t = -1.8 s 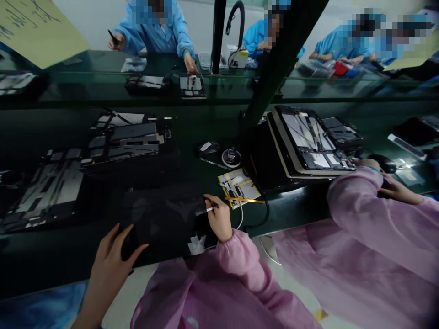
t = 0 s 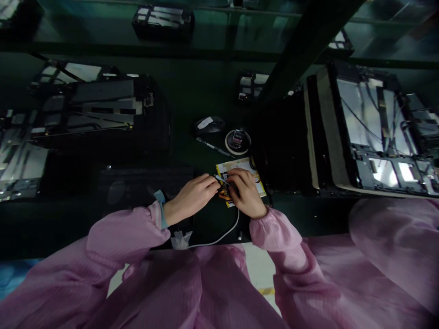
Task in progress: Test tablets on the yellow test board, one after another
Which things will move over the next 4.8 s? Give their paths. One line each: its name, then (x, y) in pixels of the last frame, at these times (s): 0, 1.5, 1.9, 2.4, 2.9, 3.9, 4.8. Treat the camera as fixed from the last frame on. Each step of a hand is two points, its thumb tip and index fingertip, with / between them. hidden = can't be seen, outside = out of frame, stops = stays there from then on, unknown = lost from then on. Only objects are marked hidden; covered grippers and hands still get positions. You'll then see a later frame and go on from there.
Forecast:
orange flex ribbon cable: (224, 191) (221, 193) (230, 199) (240, 205) (216, 210) (205, 194) (205, 193)
left hand: (216, 190)/(218, 189) (216, 189)/(217, 190) (218, 207)/(216, 201) (225, 223)/(228, 224) (215, 228)/(221, 231) (203, 208)/(206, 209) (202, 207)/(204, 208)
right hand: (231, 186)/(226, 183) (226, 194)/(218, 191) (250, 202)/(245, 188) (261, 213)/(257, 209) (227, 220)/(221, 217) (206, 211)/(204, 210) (211, 206)/(205, 209)

